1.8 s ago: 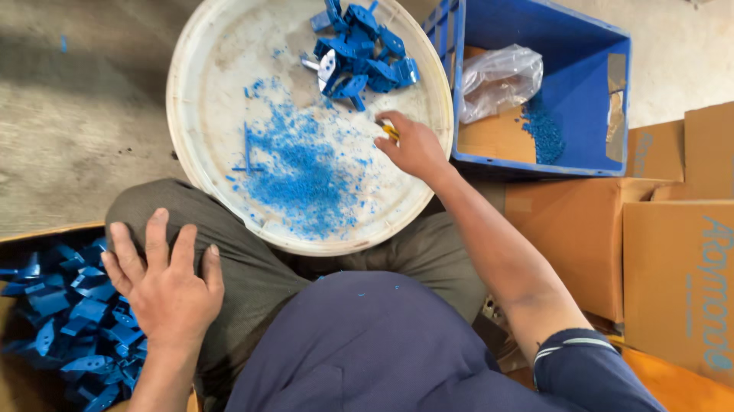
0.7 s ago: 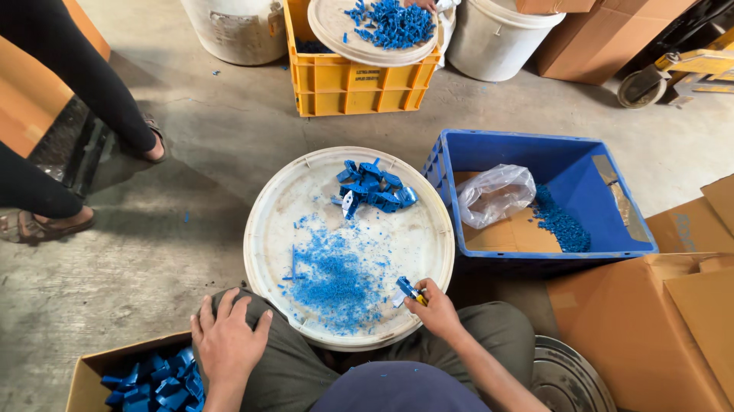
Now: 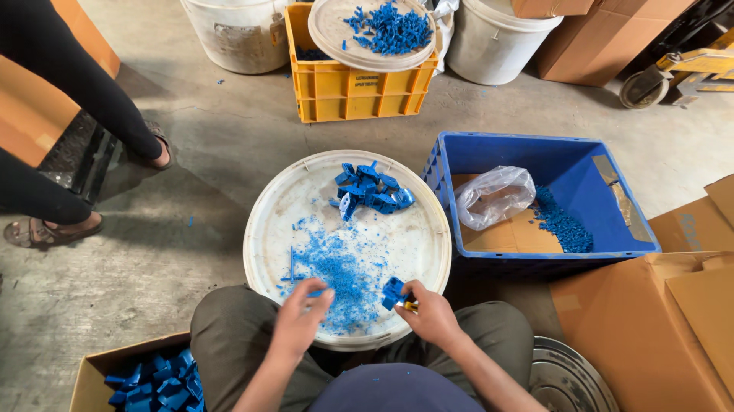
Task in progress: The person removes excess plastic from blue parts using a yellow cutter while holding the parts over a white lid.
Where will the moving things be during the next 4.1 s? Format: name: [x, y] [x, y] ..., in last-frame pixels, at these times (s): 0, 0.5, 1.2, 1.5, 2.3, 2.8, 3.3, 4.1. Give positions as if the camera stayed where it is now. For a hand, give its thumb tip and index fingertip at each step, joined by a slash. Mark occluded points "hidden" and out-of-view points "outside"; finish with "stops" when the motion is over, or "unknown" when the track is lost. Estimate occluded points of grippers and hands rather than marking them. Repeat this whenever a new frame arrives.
yellow cutter: [409, 306] [402, 315] [403, 304] [402, 304] [414, 291] [413, 289] [412, 282] [395, 279]
blue plastic part: [393, 293] [368, 305] [369, 301] [369, 300] [370, 307] [369, 305] [382, 287] [377, 281]
left hand: [331, 294]/[327, 285] [369, 291]/[373, 290] [365, 299]/[364, 290] [363, 301]/[364, 291] [360, 308]/[364, 293] [360, 304]/[365, 292] [376, 279]/[379, 271] [377, 272]/[378, 267]
right hand: [398, 308]/[406, 294] [394, 325]/[391, 300] [374, 290]/[367, 272] [372, 291]/[365, 274] [406, 288]/[401, 277] [408, 288]/[402, 277] [415, 285]/[406, 277] [401, 285]/[398, 276]

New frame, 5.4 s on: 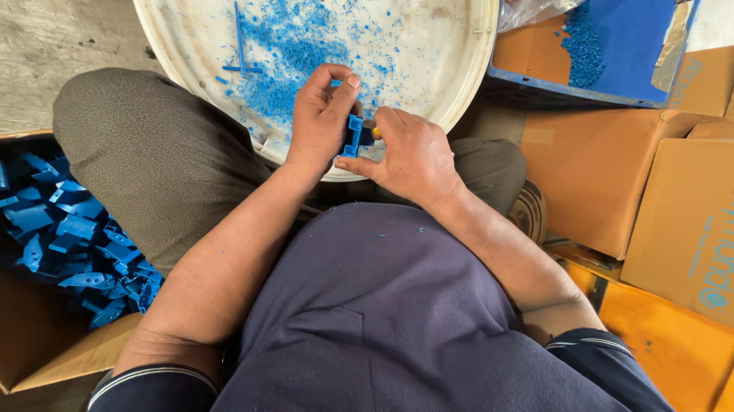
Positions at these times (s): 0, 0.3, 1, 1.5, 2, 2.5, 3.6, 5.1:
yellow cutter: [375, 133] [375, 140] [378, 147] [405, 116] [400, 116] [401, 119] [392, 132] [404, 116]
blue plastic part: [352, 135] [354, 135] [356, 126] [366, 117] [370, 121] [368, 124] [368, 120] [374, 111]
left hand: [356, 81]/[355, 83] [358, 82]/[357, 85] [355, 75]/[352, 77] [354, 69]/[367, 97] [361, 74]/[373, 101] [362, 76]/[372, 101] [356, 75]/[350, 110] [370, 79]/[362, 94]
right hand: [339, 167]/[380, 133] [342, 166]/[382, 138] [345, 156]/[383, 153] [376, 124]/[395, 109] [361, 140]/[404, 125] [360, 138]/[401, 123] [366, 133]/[396, 148] [375, 126]/[403, 122]

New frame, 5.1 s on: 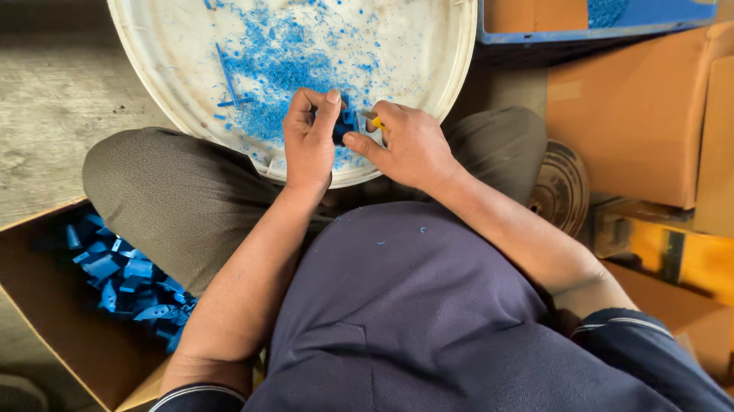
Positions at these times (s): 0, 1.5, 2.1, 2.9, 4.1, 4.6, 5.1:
yellow cutter: [376, 122] [377, 112] [370, 128] [361, 121] [356, 128] [359, 128] [353, 138]
right hand: [347, 140]/[378, 127] [346, 144]/[370, 114] [349, 136]/[361, 126] [335, 170]/[360, 120] [331, 168]/[359, 130] [333, 165]/[360, 128] [335, 164]/[368, 138]

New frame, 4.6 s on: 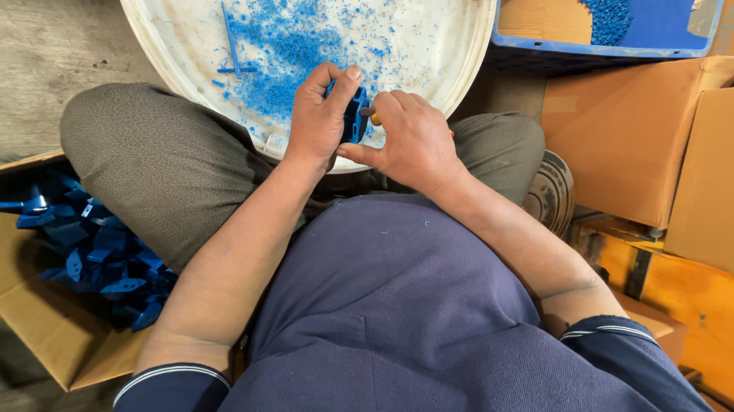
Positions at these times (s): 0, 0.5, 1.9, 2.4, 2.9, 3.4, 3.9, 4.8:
yellow cutter: [375, 118] [366, 127] [358, 122] [360, 125] [370, 119] [374, 120] stops
blue plastic part: [354, 116] [348, 115] [323, 102] [325, 99] [330, 113] [344, 130] [344, 109] [344, 110]
left hand: [353, 71]/[348, 96] [350, 71]/[349, 90] [292, 70]/[300, 80] [293, 69]/[303, 78] [314, 73]/[314, 88] [338, 77]/[333, 105] [321, 49]/[324, 83] [343, 71]/[323, 96]
right hand: [343, 152]/[376, 118] [344, 151]/[381, 129] [328, 132]/[362, 129] [332, 125]/[363, 134] [371, 102]/[367, 113] [364, 98]/[371, 102] [358, 148]/[370, 117] [346, 146]/[375, 117]

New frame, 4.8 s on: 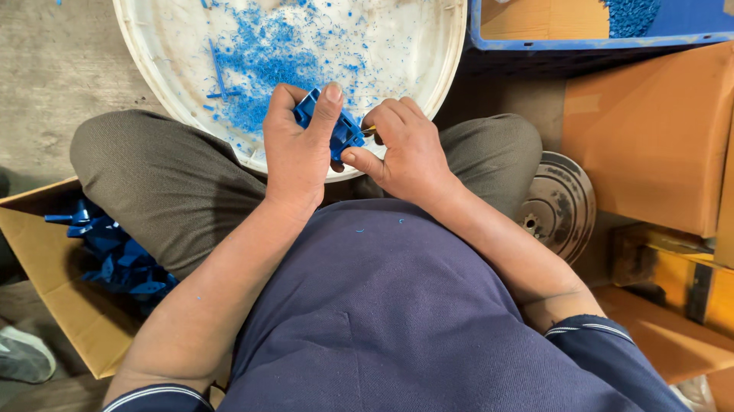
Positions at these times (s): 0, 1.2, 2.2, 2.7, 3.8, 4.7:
yellow cutter: [370, 132] [395, 128] [378, 130] [361, 133] [365, 140] [367, 149]
blue plastic part: [336, 125] [340, 133] [346, 134] [345, 146] [346, 148] [346, 140]
left hand: [331, 89]/[317, 113] [354, 99]/[328, 119] [331, 99]/[335, 89] [341, 107]/[337, 105] [341, 109]/[336, 107] [339, 103]/[334, 103]
right hand: [341, 159]/[368, 129] [337, 181]/[375, 146] [354, 135]/[368, 130] [331, 188]/[361, 136] [332, 183]/[369, 147] [332, 176]/[374, 152]

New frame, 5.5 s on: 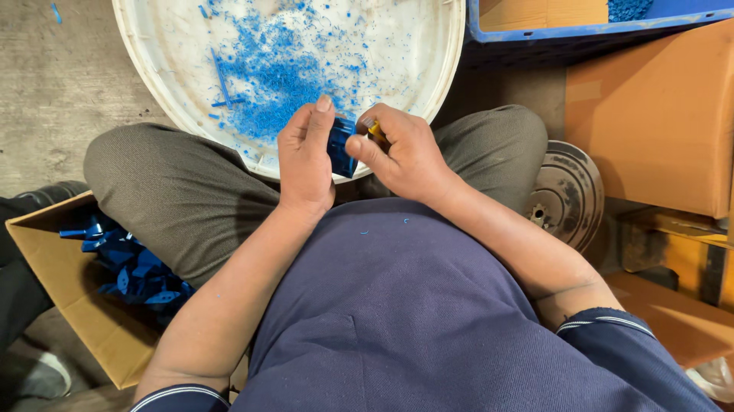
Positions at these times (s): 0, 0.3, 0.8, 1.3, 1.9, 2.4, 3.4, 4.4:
yellow cutter: [376, 133] [371, 129] [366, 132] [364, 137] [373, 151] [368, 133] [368, 153] [357, 154]
blue plastic part: [342, 147] [346, 149] [345, 146] [347, 142] [349, 139] [338, 120] [334, 151] [340, 148]
left hand: [320, 101]/[333, 125] [332, 106]/[333, 135] [333, 104]/[333, 135] [336, 102]/[338, 134] [334, 103]/[334, 133] [332, 128]/[327, 128] [310, 101]/[320, 124] [325, 98]/[324, 128]
right hand: [347, 148]/[365, 131] [338, 175]/[367, 131] [336, 188]/[369, 135] [332, 181]/[371, 140] [343, 161]/[380, 159] [339, 153]/[372, 139] [369, 139]/[356, 152] [349, 158]/[351, 149]

